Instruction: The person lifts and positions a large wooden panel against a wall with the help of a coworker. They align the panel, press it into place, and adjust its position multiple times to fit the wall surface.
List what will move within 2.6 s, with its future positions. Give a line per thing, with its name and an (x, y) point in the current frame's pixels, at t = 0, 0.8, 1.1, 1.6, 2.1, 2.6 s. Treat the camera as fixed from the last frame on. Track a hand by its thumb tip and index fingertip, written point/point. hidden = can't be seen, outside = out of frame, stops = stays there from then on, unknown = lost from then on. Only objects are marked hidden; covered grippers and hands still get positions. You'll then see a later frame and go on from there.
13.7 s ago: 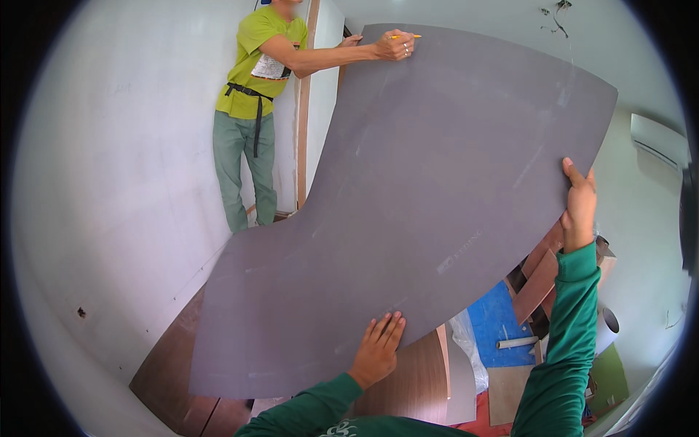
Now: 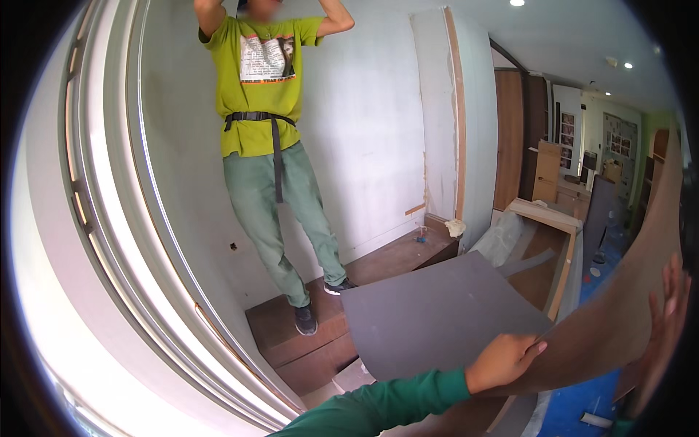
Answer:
large flexible wood-grain laminate sheet with grey back: (513, 322) (542, 350) (575, 343) (572, 338) (549, 332) (535, 363)
left hand: (543, 344)/(531, 351) (558, 349)/(539, 352) (572, 356)/(556, 356) (578, 362)/(558, 359) (565, 365)/(549, 364) (557, 391)/(543, 389)

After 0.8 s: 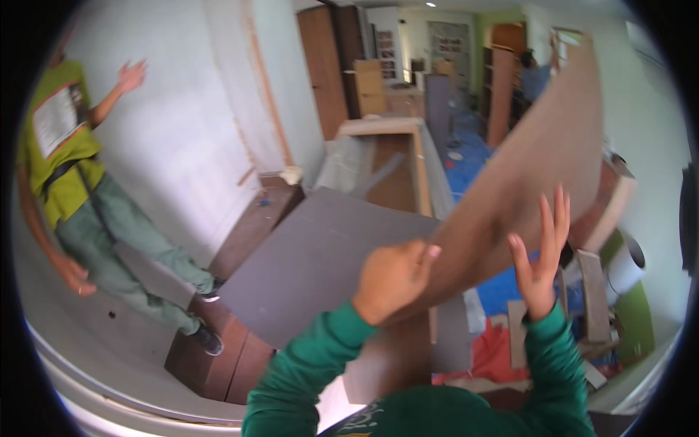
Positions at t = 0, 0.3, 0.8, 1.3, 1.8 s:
large flexible wood-grain laminate sheet with grey back: (421, 257) (455, 236) (449, 232) (420, 236) (418, 276)
left hand: (437, 251)/(418, 262) (459, 249)/(440, 256) (471, 251)/(445, 258) (458, 259)/(439, 265) (464, 291)/(447, 295)
right hand: (507, 244)/(524, 216) (498, 182)/(509, 166) (479, 190)/(491, 181) (465, 199)/(472, 193) (559, 347)/(530, 343)

